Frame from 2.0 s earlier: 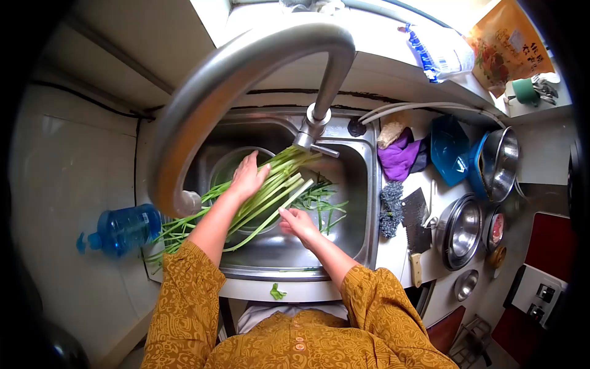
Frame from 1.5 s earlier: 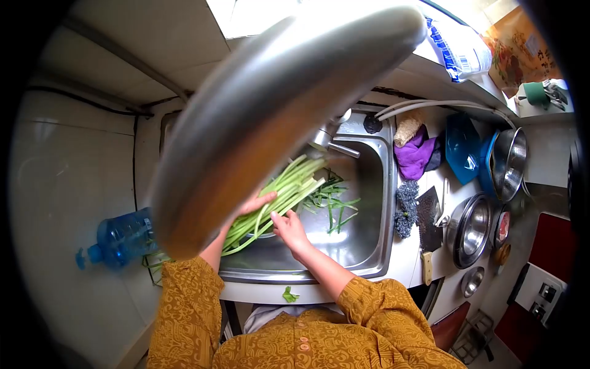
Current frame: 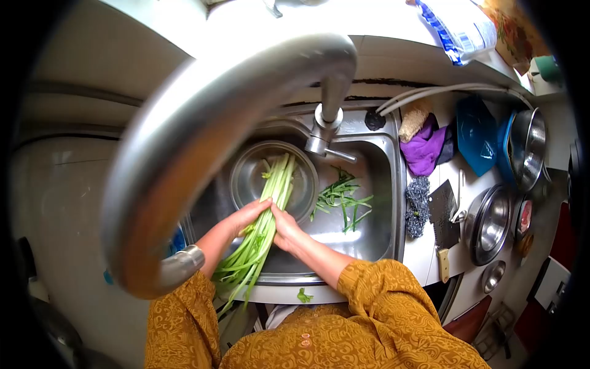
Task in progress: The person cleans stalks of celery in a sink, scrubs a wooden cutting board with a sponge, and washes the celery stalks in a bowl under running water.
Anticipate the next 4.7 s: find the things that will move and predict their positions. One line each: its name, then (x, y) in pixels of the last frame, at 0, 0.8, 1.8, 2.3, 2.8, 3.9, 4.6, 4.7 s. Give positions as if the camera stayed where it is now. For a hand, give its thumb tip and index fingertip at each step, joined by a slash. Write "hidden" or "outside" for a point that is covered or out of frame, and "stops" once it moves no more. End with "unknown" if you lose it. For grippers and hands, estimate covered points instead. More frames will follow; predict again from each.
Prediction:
bunch of green celery stalks: (265, 224) (262, 227) (268, 243) (263, 256) (267, 234) (257, 207) (269, 246) (272, 248)
metal faucet lever handle: (339, 155) (339, 155) (339, 155) (339, 155) (339, 155) (323, 159) (328, 163) (328, 163)
left hand: (272, 200)/(276, 203) (262, 218)/(276, 217) (259, 215)/(271, 215) (255, 205)/(269, 204) (271, 218)/(259, 192) (258, 240)/(258, 207) (270, 241)/(269, 222) (274, 239)/(277, 222)
right hand: (272, 203)/(263, 207) (281, 198)/(287, 199) (271, 203)/(282, 202) (269, 200)/(274, 195) (282, 198)/(288, 184) (325, 168)/(338, 175) (261, 227)/(267, 225) (257, 227)/(268, 227)

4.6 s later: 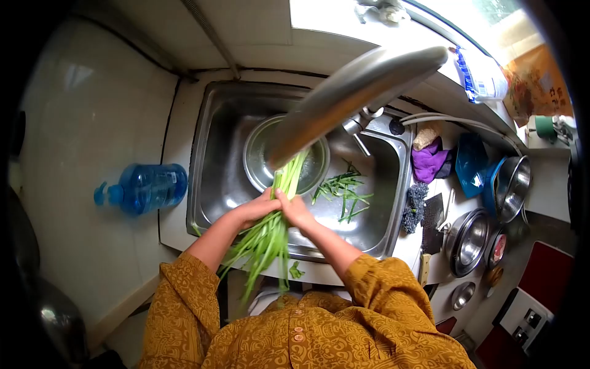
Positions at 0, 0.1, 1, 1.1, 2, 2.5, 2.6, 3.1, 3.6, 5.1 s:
bunch of green celery stalks: (277, 212) (288, 211) (321, 170) (322, 176) (273, 170) (306, 190) (306, 190) (365, 204) (326, 180) (327, 187)
steel wool scrubber: (414, 207) (414, 207) (414, 207) (414, 207) (414, 207) (414, 207) (414, 207) (414, 207) (414, 207) (439, 189)
left hand: (285, 205)/(282, 190) (291, 202)/(293, 190) (250, 170)/(275, 175) (251, 174)/(280, 174) (263, 167)/(283, 169) (273, 171)/(282, 168) (273, 171)/(283, 168) (261, 166)/(279, 165) (262, 171)/(275, 168) (383, 238)/(387, 213)
right hand: (275, 192)/(276, 195) (281, 185)/(284, 192) (275, 181)/(268, 159) (278, 189)/(265, 172) (287, 169)/(286, 146) (289, 166)/(287, 167) (292, 165)/(296, 152) (275, 191)/(265, 174) (282, 183)/(274, 166) (443, 195)/(453, 191)

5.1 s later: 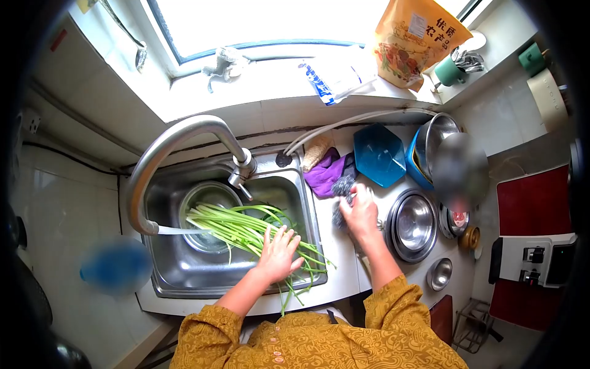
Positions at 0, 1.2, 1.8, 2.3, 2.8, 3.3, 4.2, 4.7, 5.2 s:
tan loofah sponge: (315, 150) (317, 203) (342, 252) (371, 353) (430, 356) (447, 344) outside (411, 354) (387, 347)
steel wool scrubber: (343, 196) (345, 172) stops
left hand: (301, 259)/(298, 236) (254, 272)/(246, 256) (288, 290)/(286, 282) (330, 335)/(335, 326) (335, 355)/(337, 345) outside/(373, 364) outside outside outside
right hand: (342, 200)/(353, 193) (308, 215)/(307, 197) (351, 272)/(347, 239) (372, 367)/(381, 348) (431, 359)/(435, 355) (444, 349)/(450, 347) outside (407, 365)/(421, 360) (394, 355)/(394, 352)

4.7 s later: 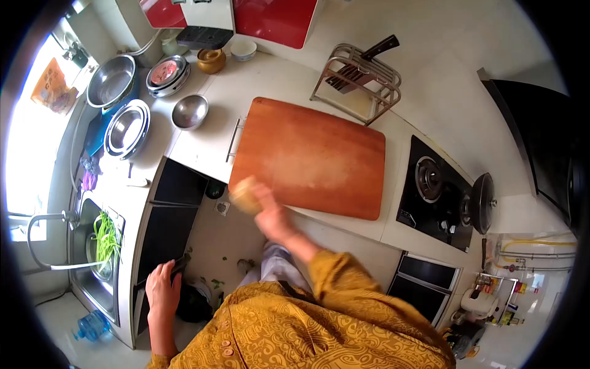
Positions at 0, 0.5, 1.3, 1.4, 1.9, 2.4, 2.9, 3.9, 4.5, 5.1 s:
tan loofah sponge: (245, 195) (223, 213) (244, 151) (304, 110) (252, 101) (302, 148) (241, 198) (239, 205) (213, 188) (96, 209)
left hand: (178, 277)/(173, 265) (198, 269)/(193, 257) (183, 266)/(176, 255) (186, 276)/(179, 266) (190, 269)/(182, 258) (197, 246)/(192, 234) (215, 240)/(211, 227) (176, 291)/(168, 287) (133, 359)/(133, 359) (103, 316)/(105, 316)
right hand: (262, 210)/(255, 188) (242, 215)/(227, 212) (265, 165)/(257, 150) (307, 120)/(309, 105) (260, 113)/(256, 104) (306, 163)/(310, 152) (256, 202)/(250, 202) (259, 208)/(242, 207) (227, 193)/(215, 179) (98, 210)/(96, 203)

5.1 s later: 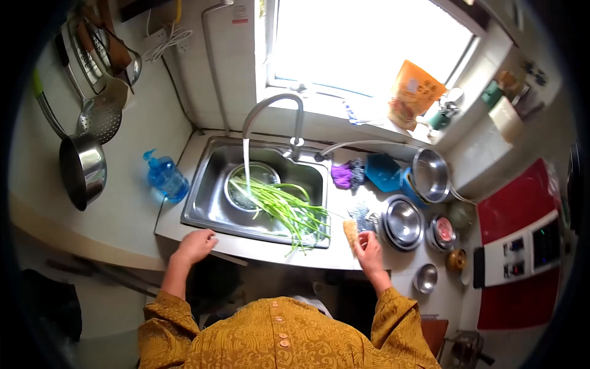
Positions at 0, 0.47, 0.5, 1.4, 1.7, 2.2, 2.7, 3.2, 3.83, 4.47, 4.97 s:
bunch of green celery stalks: (281, 205) (281, 205) (281, 205) (274, 195) (284, 196) stops
tan loofah sponge: (352, 234) (347, 202) (346, 202) (354, 201) stops
left hand: (215, 240)/(212, 236) (217, 227)/(214, 225) (219, 224)/(216, 222) (246, 216)/(239, 210) (233, 199)/(235, 201) (201, 173)/(219, 168) (204, 179)/(221, 178) (220, 184)/(222, 183) (203, 165)/(207, 160) (225, 187)/(234, 187) (206, 171)/(220, 171)
right hand: (356, 243)/(361, 237) (345, 196)/(347, 185) (340, 196)/(341, 186) (274, 190)/(273, 185) (264, 165)/(258, 168) (214, 180)/(215, 170) (211, 185)/(218, 176) (235, 167)/(231, 171) (217, 154)/(205, 157) (254, 166)/(249, 169) (206, 164)/(206, 173)

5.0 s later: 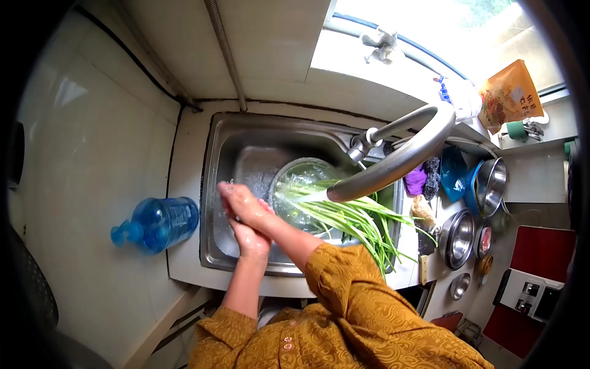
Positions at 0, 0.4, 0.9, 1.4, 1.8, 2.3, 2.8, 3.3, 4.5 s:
bunch of green celery stalks: (348, 214) (348, 214) (348, 214) (348, 214) (350, 209) (334, 234) (338, 224) (327, 215) (345, 219)
left hand: (227, 202)/(248, 193) (243, 202)/(248, 202) (246, 197)/(251, 199) (266, 207)/(275, 195) (261, 202)/(277, 200) (300, 191)/(309, 194) (309, 207)/(314, 199) (293, 201)/(295, 202) (302, 221)/(300, 219)
right hand: (222, 188)/(224, 199) (243, 220)/(239, 208) (279, 185)/(273, 198) (252, 211)/(251, 201) (294, 210)/(287, 202) (307, 214)/(313, 197) (342, 201)/(335, 195) (303, 198)/(301, 184) (308, 221)/(311, 218)

